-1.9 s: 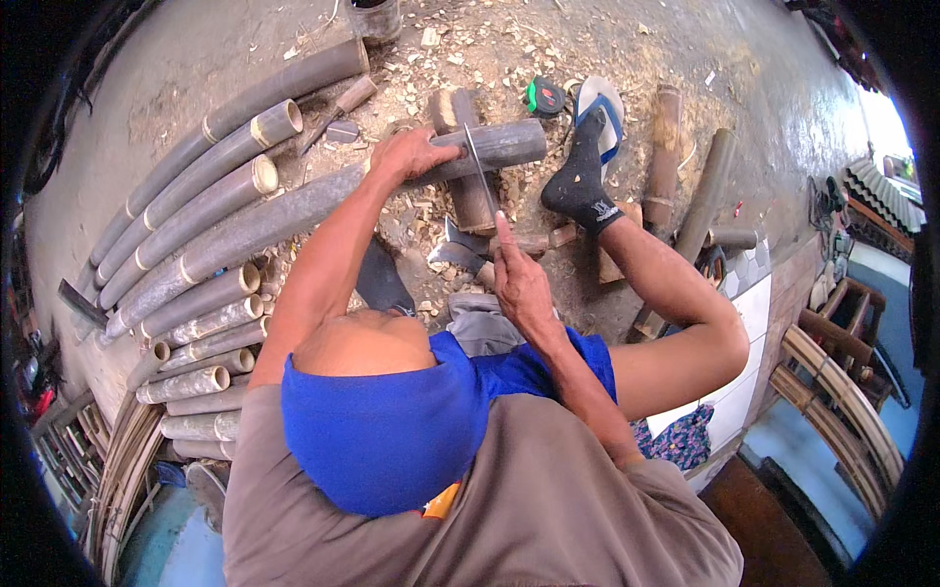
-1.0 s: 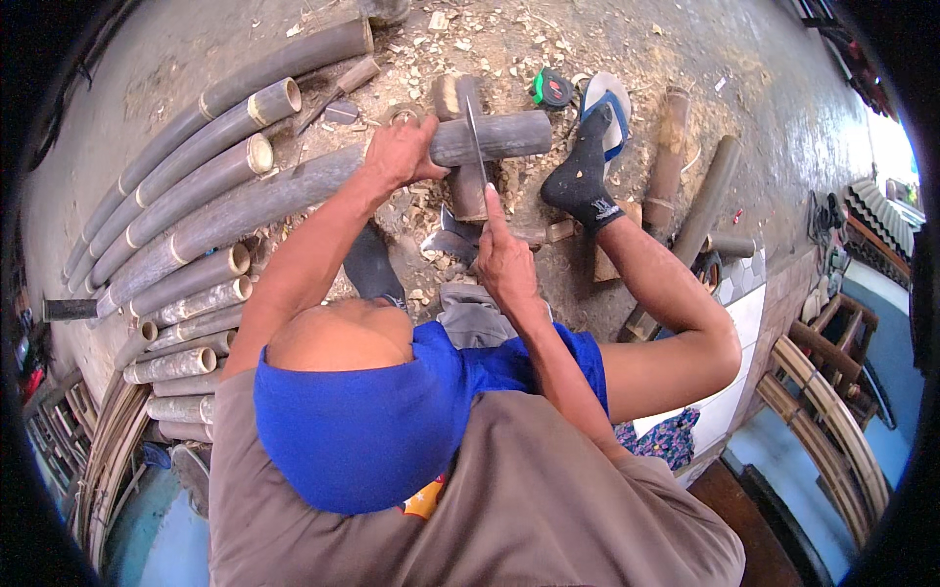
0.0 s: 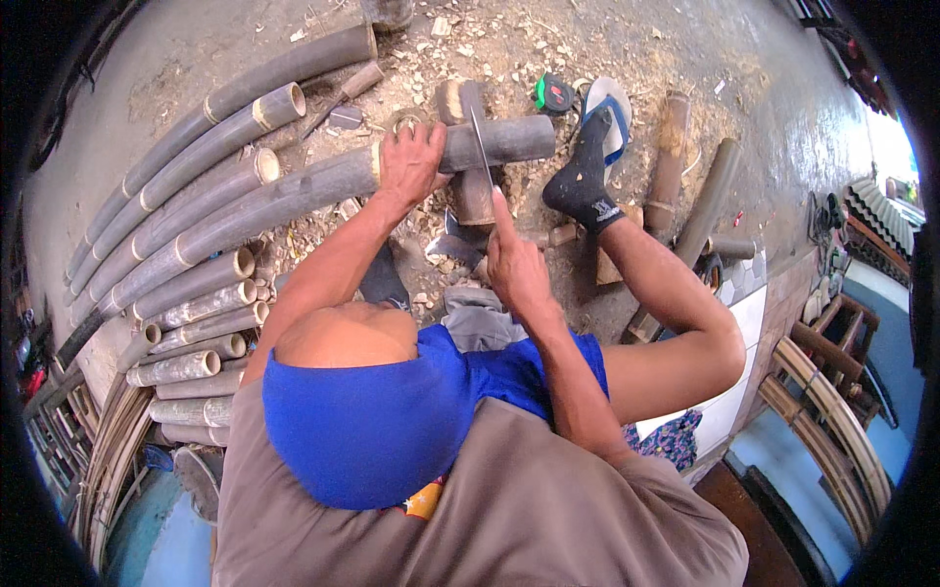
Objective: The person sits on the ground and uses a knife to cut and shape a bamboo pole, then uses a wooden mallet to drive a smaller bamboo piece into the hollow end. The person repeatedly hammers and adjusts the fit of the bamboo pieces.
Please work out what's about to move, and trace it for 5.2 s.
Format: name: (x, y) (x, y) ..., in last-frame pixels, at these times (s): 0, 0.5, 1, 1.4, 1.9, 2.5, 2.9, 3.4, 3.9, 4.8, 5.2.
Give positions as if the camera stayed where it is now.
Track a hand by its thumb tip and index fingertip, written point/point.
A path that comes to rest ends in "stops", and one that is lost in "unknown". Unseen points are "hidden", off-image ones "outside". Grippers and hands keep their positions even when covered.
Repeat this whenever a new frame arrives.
long gray bamboo pole: (282, 200) (292, 195) (291, 195) (298, 188) (293, 193) (279, 195) (259, 209) (256, 214) (276, 201) stops
long straight-bladed knife: (483, 156) (575, 176) (652, 162) (640, 149) (641, 156) (641, 156) (641, 156) (641, 156) (641, 156) (575, 172) (481, 186)
green and black tape measure: (554, 94) (554, 94) (554, 94) (554, 94) (555, 94) (560, 89) (588, 159) (580, 170) (525, 215) stops
left hand: (444, 176)/(440, 124) (437, 179)/(441, 124) (445, 175)/(493, 140) (449, 171)/(502, 141) (447, 177)/(499, 141) (457, 146)/(502, 136) (448, 134)/(492, 135) (459, 135)/(499, 126) (436, 180)/(429, 125) (465, 147)/(433, 129) (462, 145)/(433, 129)
right hand: (492, 238)/(500, 187) (568, 250)/(584, 206) (641, 180)/(660, 161) (625, 186)/(646, 165) (566, 97)/(582, 73) (547, 92)/(568, 78) (612, 159)/(583, 146) (600, 169)/(573, 159) (536, 205)/(548, 186) (554, 226)/(578, 185) (490, 270)/(499, 226)

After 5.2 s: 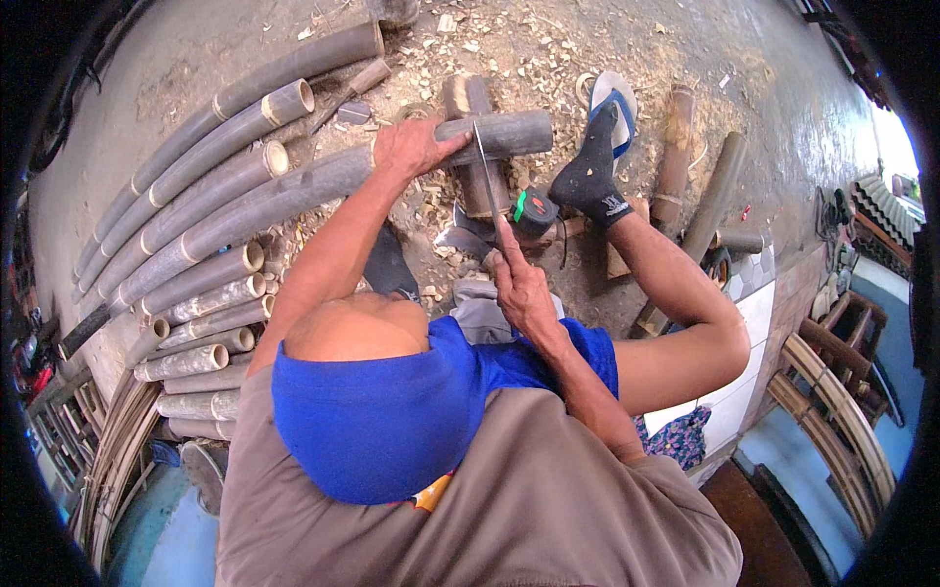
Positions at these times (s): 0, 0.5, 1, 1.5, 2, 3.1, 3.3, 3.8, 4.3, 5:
long gray bamboo pole: (288, 194) (290, 196) (293, 192) (293, 194) (290, 190) (255, 201) (243, 223) (237, 223) stops
long straight-bladed knife: (488, 179) (479, 148) (477, 122) (609, 151) (645, 126) (631, 181) stops
left hand: (468, 140)/(440, 125) (448, 174)/(438, 126) (448, 172)/(444, 120) (444, 174)/(439, 125) (451, 179)/(490, 141) (339, 159)/(288, 157) (278, 194)/(257, 234) (265, 191)/(270, 221) (264, 189)/(271, 224) (261, 197)/(266, 227)
right hand: (498, 262)/(506, 218) (489, 228)/(498, 183) (477, 178)/(488, 137) (600, 205)/(617, 166) (642, 164)/(664, 141) (524, 103)/(524, 102) (521, 109)/(523, 113) (529, 113)/(526, 120) stops

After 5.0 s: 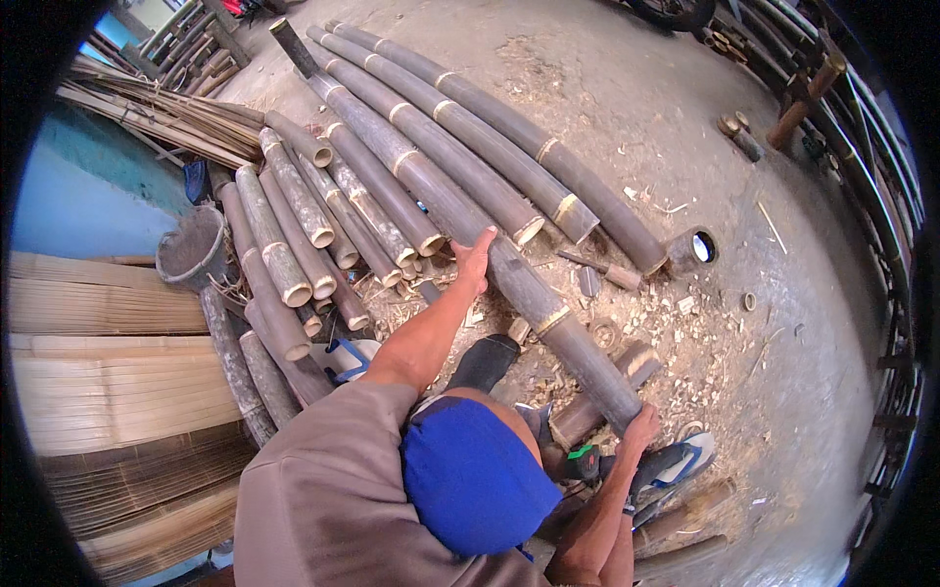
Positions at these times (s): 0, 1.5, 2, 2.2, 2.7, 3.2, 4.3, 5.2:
left hand: (492, 228)/(459, 236) (505, 234)/(473, 246) (507, 236)/(470, 250) (496, 235)/(459, 247) (478, 304)/(477, 294) (437, 346)/(446, 334) (316, 253)/(287, 234) (308, 246)/(300, 222)
right hand: (648, 403)/(641, 401) (649, 395)/(646, 403) (650, 398)/(650, 408) (647, 395)/(646, 404) (656, 397)/(654, 404) (655, 392)/(660, 397) (657, 395)/(661, 398) (647, 407)/(650, 411)

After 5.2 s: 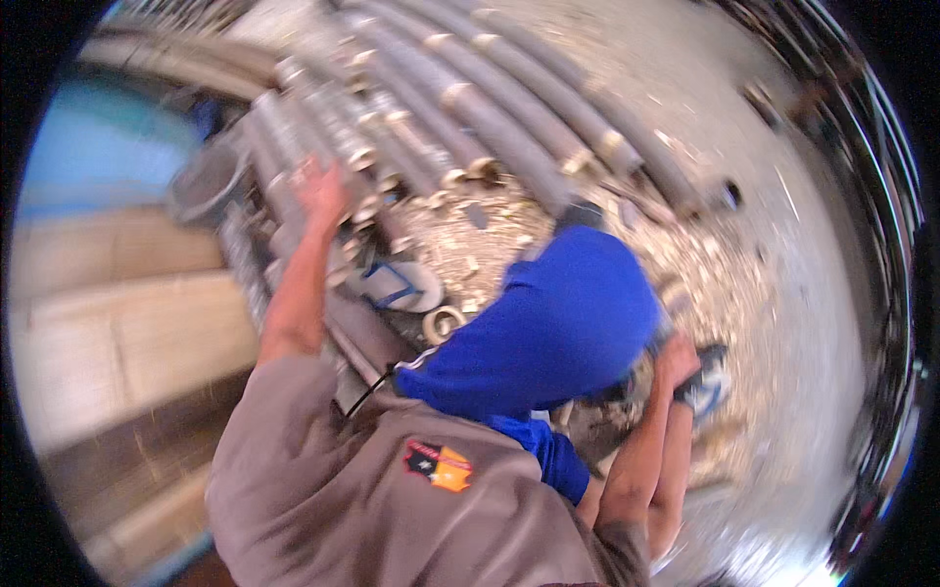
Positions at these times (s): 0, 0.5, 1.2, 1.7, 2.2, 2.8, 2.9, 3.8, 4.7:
long gray bamboo pole: (508, 144) (534, 167) stops
gray-green bamboo section: (716, 490) (716, 490) (716, 490) (725, 551) (703, 337) (721, 280) (719, 284) (724, 295) (731, 296)
curved knife with pale wooden handle: (574, 385) (574, 385) (574, 385) (574, 385) (574, 385) (597, 368) (602, 370) (639, 378) (653, 355)
left hand: (341, 184)/(332, 160) (390, 177)/(379, 152) (407, 136)/(398, 115) (523, 52)/(527, 34) (756, 354)/(744, 326) (762, 303)/(756, 256) (758, 305)/(753, 257) (758, 319)/(755, 276) (752, 330)/(751, 282)
right hand: (676, 336)/(678, 341) (720, 449)/(723, 454) (629, 506)/(623, 513) (680, 565)/(669, 557) (685, 370)/(689, 365) (583, 372)/(588, 378) (593, 374)/(593, 378) (634, 381)/(626, 384) (641, 355)/(635, 364)

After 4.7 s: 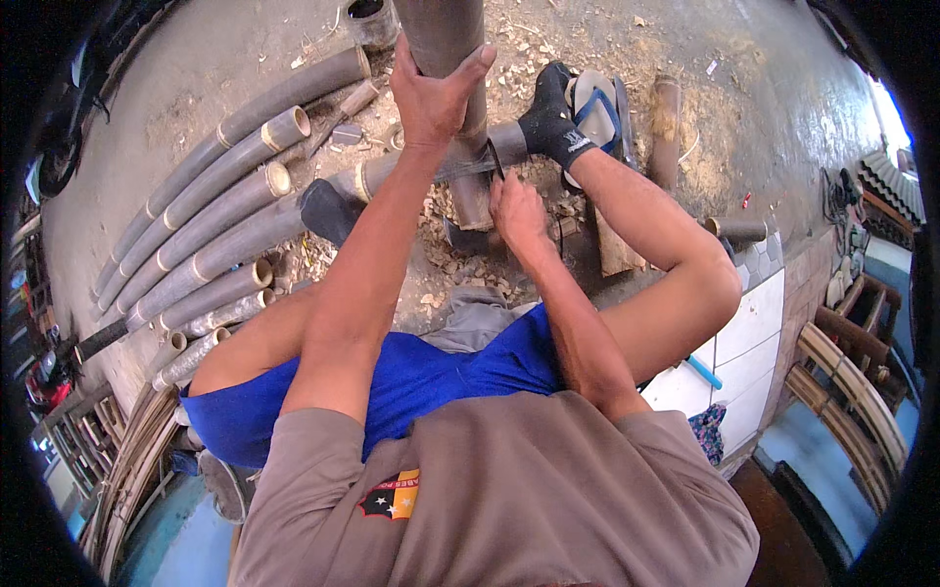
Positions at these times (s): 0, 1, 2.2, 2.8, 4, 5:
gray-green bamboo section: (452, 59) (508, 22) stops
worn brown bamboo mallet: (665, 136) (665, 136) (661, 133) (710, 137) (678, 196) (748, 188)
wooden-handled chisel: (493, 239) (493, 239) (333, 28) (327, 10) (553, 138) (554, 124)
curved knife with pale wooden handle: (499, 170) (476, 280) (499, 291) stops
left hand: (489, 55)/(433, 32) (504, 136)/(497, 120) (355, 25)/(345, 27) outside (567, 154)/(556, 134) (569, 139)/(549, 123)
right hand: (492, 186)/(503, 193) (477, 286)/(482, 276) (655, 168)/(657, 174) (715, 164)/(718, 169) (634, 277)/(662, 239) (661, 199)/(670, 190)

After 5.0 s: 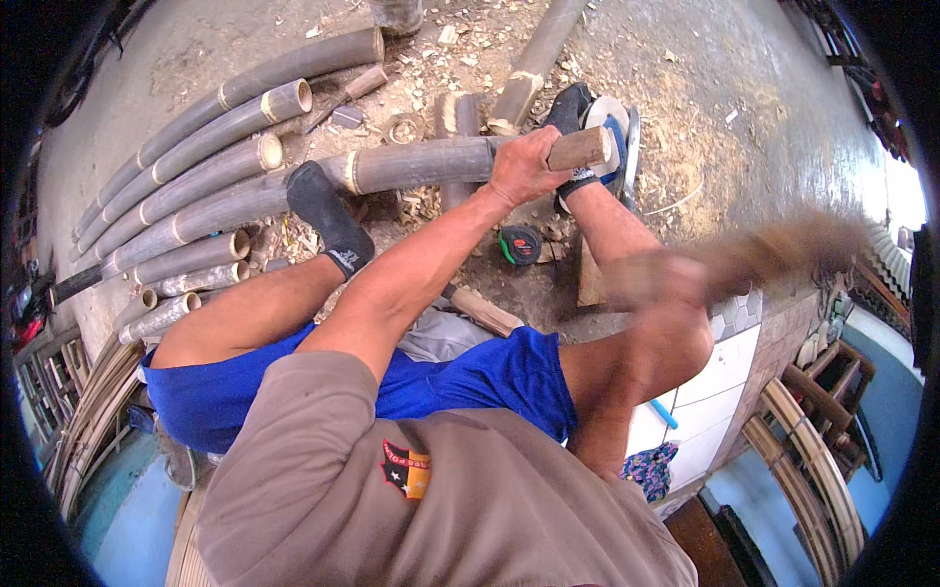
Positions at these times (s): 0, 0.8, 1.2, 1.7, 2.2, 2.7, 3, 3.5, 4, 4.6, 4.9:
worn brown bamboo mallet: (742, 261) (681, 207) (617, 218) (704, 227) (808, 307) (688, 210) (660, 214) (628, 194) (570, 205) (517, 202) (479, 191)
wooden-handled chisel: (558, 151) (544, 153) (544, 154) (535, 155) (534, 156) (531, 160) (477, 74) outside (344, 92) (370, 157) (365, 158)
left hand: (570, 169)/(554, 148) (568, 168)/(552, 147) (553, 168)/(541, 150) (547, 159)/(533, 141) (547, 171)/(534, 153) (556, 167)/(533, 153) (498, 63)/(474, 65) outside (348, 70)/(348, 76) (371, 136)/(374, 142) (378, 141)/(379, 147)
right hand: (650, 254)/(661, 244) (669, 265)/(687, 242) (609, 267)/(642, 243) (685, 269)/(690, 253) (749, 281)/(753, 261) (673, 268)/(654, 245) (632, 272)/(633, 250) (602, 252)/(611, 232) (545, 259)/(577, 232) (517, 286)/(563, 234) (497, 283)/(536, 223)

